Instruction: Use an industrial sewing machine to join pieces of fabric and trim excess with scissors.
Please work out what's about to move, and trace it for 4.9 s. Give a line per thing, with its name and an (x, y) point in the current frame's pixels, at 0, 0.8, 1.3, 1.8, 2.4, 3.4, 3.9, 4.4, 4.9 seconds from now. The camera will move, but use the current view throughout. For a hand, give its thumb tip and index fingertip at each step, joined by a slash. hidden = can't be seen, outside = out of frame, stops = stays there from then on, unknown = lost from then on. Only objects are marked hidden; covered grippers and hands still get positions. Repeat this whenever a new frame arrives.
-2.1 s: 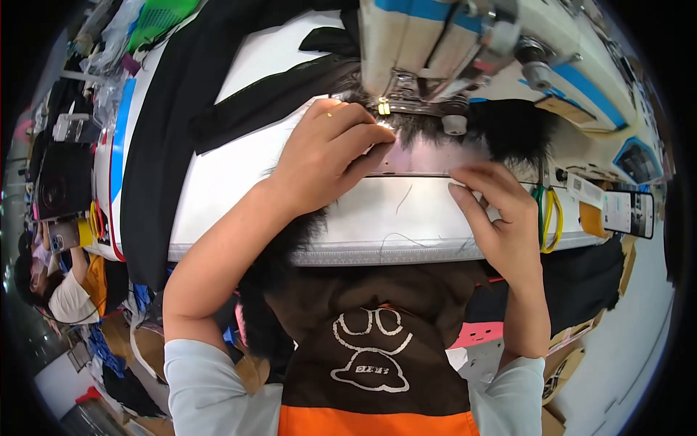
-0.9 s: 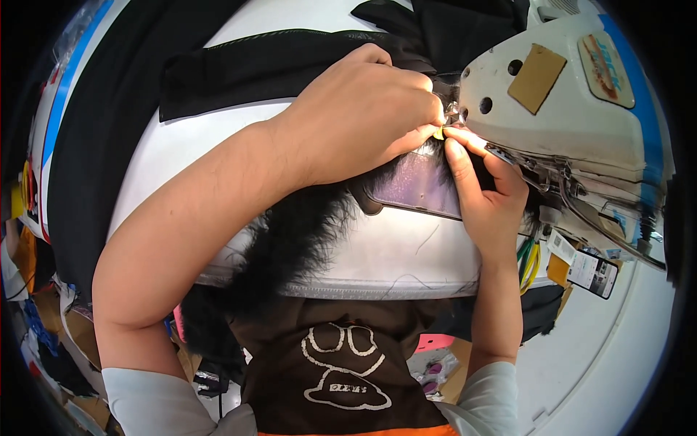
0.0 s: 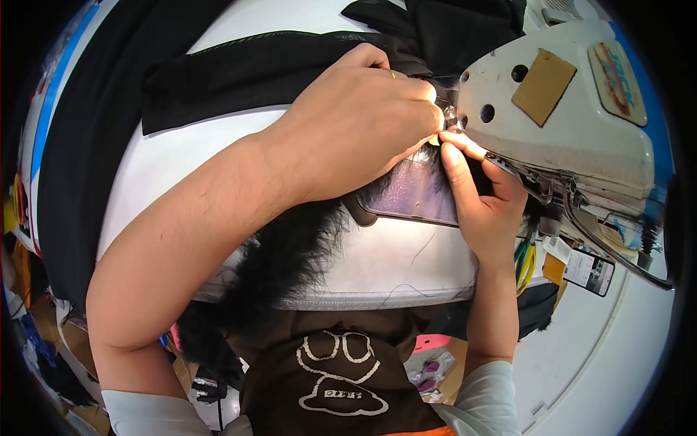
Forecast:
long black fur strip: (277, 253) (275, 254) (274, 281) (271, 268) (273, 263) (261, 259) (261, 254) (256, 255) (254, 254)
black fur-trimmed garment: (401, 54) (400, 58) (399, 68) (394, 70) (397, 64) (400, 64) (394, 57) (387, 53) (383, 56)
left hand: (412, 137)/(410, 133) (415, 137)/(411, 129) (405, 182)/(436, 169) (407, 191)/(420, 148) (394, 146)/(384, 141) (391, 168)/(404, 157) (395, 138)/(402, 129) (386, 135)/(404, 126) (388, 135)/(406, 127)
right hand: (445, 156)/(445, 137) (439, 144)/(441, 130) (437, 212)/(446, 206) (512, 162)/(492, 146) (462, 197)/(450, 185) (445, 194)/(435, 167) (420, 222)/(430, 209) (424, 175)/(431, 145) (425, 169)/(421, 145)

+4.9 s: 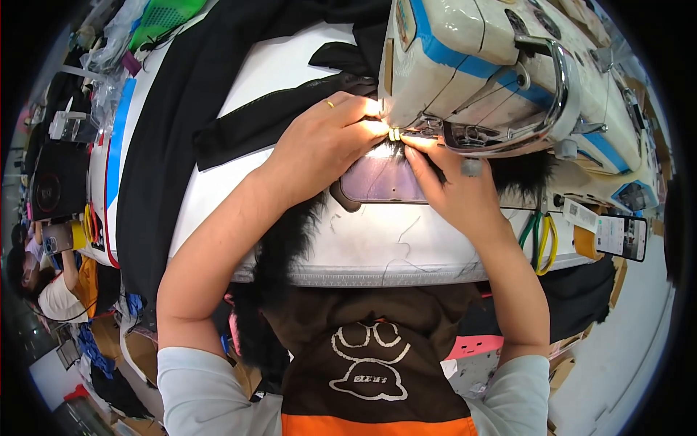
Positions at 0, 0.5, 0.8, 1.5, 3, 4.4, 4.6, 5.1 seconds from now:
green and yellow scissors: (540, 225) (540, 225) (540, 225) (540, 225) (540, 225) (427, 284) (410, 254) (411, 250)
long black fur strip: (281, 244) (280, 246) (280, 246) (281, 245) (276, 298) (279, 278) stops
black fur-trimmed garment: (353, 84) (351, 84) (352, 84) (352, 84) (345, 100) (342, 105) stops
left hand: (369, 144)/(380, 134) (372, 142)/(380, 131) (371, 143)/(381, 131) (374, 138)/(379, 131) (355, 196)/(350, 189) (329, 190)/(342, 166) (335, 190)/(342, 171) (332, 179)/(342, 165)
right hand: (422, 166)/(411, 146) (416, 158)/(411, 141) (417, 157)/(413, 142) (423, 162)/(418, 145) (412, 169)/(407, 156) (431, 307)/(424, 265) (409, 262)/(394, 243) (408, 254)/(393, 236)

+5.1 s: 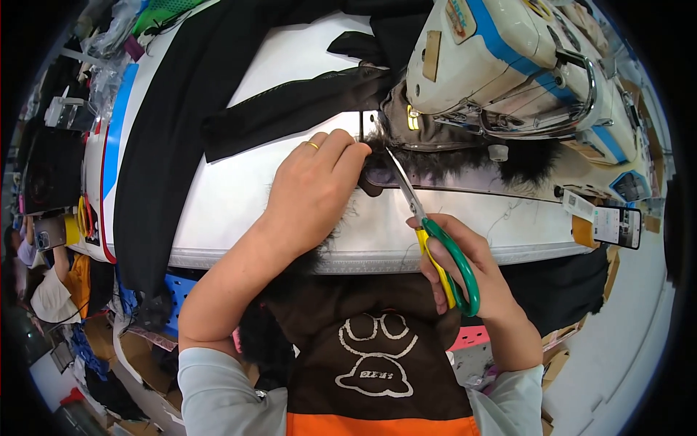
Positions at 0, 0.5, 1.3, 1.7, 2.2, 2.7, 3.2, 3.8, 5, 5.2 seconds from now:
green and yellow scissors: (431, 234) (420, 230) (530, 265) (538, 217) (544, 222) stops
long black fur strip: (305, 262) (304, 262) (244, 284) (418, 319) (467, 274) (454, 313) (465, 301) (464, 329) stops
black fur-trimmed garment: (366, 87) (366, 87) (366, 87) (366, 87) (366, 87) (366, 87) (366, 87) (366, 87) (321, 108) (310, 107)
left hand: (348, 166)/(361, 152) (350, 164)/(358, 153) (231, 269)/(234, 260) (410, 323)/(428, 305) (501, 244)/(511, 221) (473, 289)/(485, 272) (452, 292)/(467, 276) (367, 204)/(397, 187) (367, 146)/(389, 132) (365, 149)/(388, 135)
right hand: (428, 239)/(409, 223) (409, 239)/(397, 220) (528, 281)/(535, 249) (535, 231)/(553, 207) (453, 309)/(459, 295) (436, 362)/(439, 360) (471, 286)/(480, 293) (462, 281)/(461, 269) (403, 165)/(406, 155) (404, 159)/(403, 148)

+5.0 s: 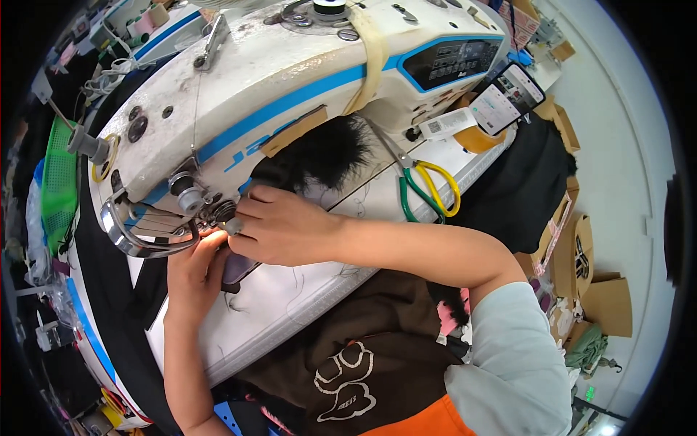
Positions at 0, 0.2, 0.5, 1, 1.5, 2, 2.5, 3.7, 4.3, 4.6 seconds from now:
black fur-trimmed garment: (161, 267) (155, 272) (177, 218) (181, 214) (180, 217) stops
left hand: (222, 251)/(223, 232) (223, 253)/(225, 235) (237, 248)/(231, 229) (237, 247)/(231, 231) (230, 246)/(226, 234) (227, 237)/(224, 224) (232, 244)/(227, 233) (227, 250)/(227, 237) (237, 250)/(231, 245) (238, 248)/(230, 246)
right hand: (252, 245)/(247, 237) (249, 240)/(242, 234) (260, 231)/(243, 219) (263, 230)/(250, 218) (260, 226)/(244, 221) (262, 236)/(252, 224) (263, 230)/(250, 224) (268, 226)/(243, 223) (268, 249)/(247, 234) (263, 240)/(244, 230)

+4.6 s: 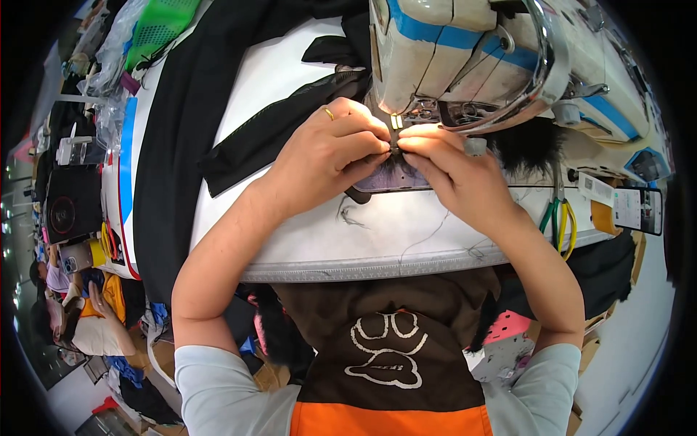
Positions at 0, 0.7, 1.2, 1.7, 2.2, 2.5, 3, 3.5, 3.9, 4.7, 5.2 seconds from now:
left hand: (381, 158)/(377, 151) (376, 145)/(382, 134) (376, 142)/(386, 134) (375, 158)/(389, 146) (377, 162)/(385, 148) (374, 161)/(386, 147) (376, 161)/(386, 146) (370, 167)/(385, 149) (370, 175)/(385, 149) (368, 175)/(384, 151) (367, 155)/(382, 132)
right hand: (411, 168)/(402, 145) (414, 154)/(414, 138) (398, 159)/(404, 143) (411, 170)/(410, 156) (412, 160)/(410, 150) (415, 159)/(409, 149) (406, 153)/(406, 141) (413, 154)/(409, 144) (425, 181)/(404, 155) (406, 189)/(400, 155) (409, 169)/(405, 137)

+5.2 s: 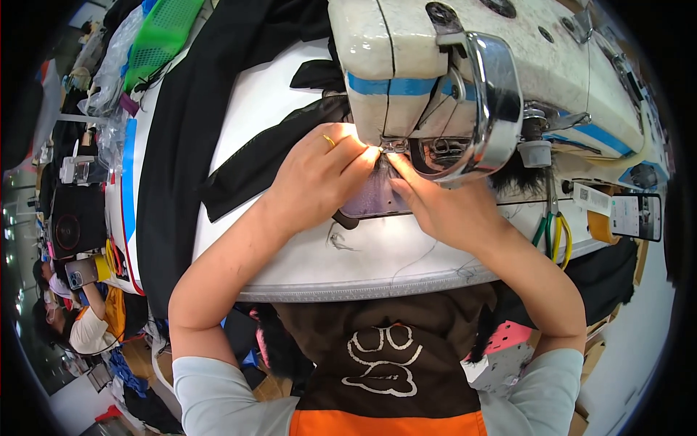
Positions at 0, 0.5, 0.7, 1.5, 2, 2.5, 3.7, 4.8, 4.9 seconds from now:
left hand: (357, 179)/(370, 157) (359, 174)/(371, 156) (357, 175)/(371, 155) (365, 177)/(373, 159) (359, 177)/(370, 158) (354, 180)/(370, 159) (356, 176)/(376, 154) (369, 186)/(377, 169) (367, 192)/(374, 176)
right hand: (399, 190)/(395, 159) (398, 190)/(394, 158) (397, 190)/(393, 157) (395, 195)/(392, 157) (388, 197)/(392, 156) (394, 195)/(398, 152) (410, 185)/(405, 152) (417, 189)/(408, 165) (417, 190)/(410, 172)

